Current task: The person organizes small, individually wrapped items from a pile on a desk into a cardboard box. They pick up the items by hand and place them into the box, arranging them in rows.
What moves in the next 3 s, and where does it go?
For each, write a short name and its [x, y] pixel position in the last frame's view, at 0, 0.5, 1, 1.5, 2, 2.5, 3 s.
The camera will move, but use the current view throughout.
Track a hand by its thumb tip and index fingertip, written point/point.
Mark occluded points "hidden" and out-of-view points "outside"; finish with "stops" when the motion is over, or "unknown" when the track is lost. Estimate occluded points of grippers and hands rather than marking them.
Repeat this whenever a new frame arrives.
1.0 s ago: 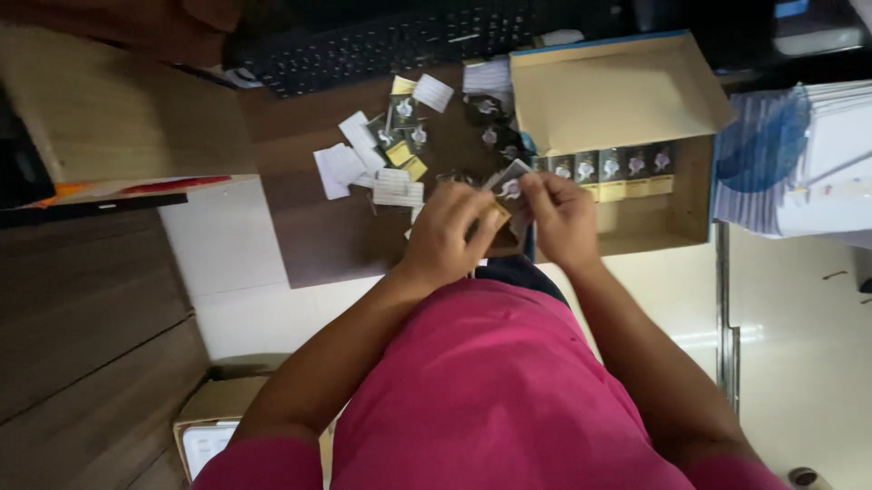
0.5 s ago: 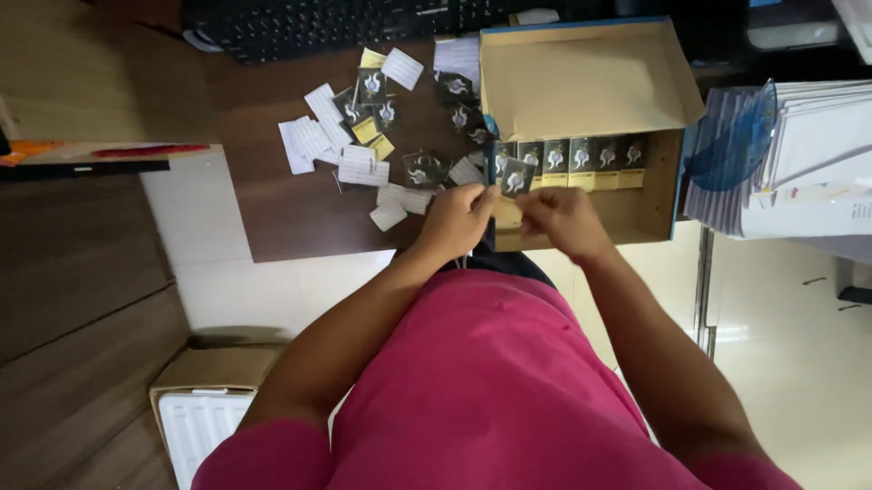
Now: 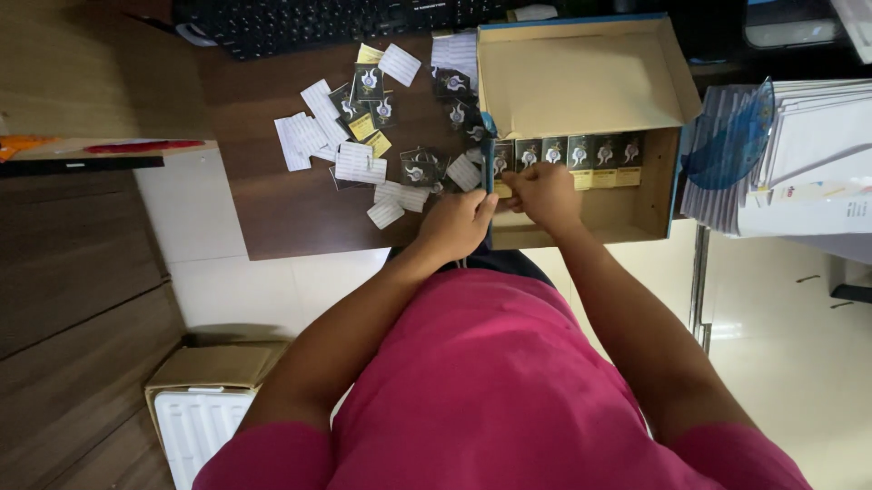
left hand: [497, 197]/[481, 214] [500, 197]/[484, 212] [498, 197]/[482, 213] [498, 196]/[485, 212] [505, 195]/[488, 208] [545, 185]/[549, 173] [547, 180]/[549, 170]
right hand: [505, 174]/[514, 192] [506, 197]/[504, 165] [511, 198]/[503, 158] [529, 195]/[532, 156] [547, 202]/[556, 172] [567, 230]/[569, 231] [569, 231]/[571, 234]

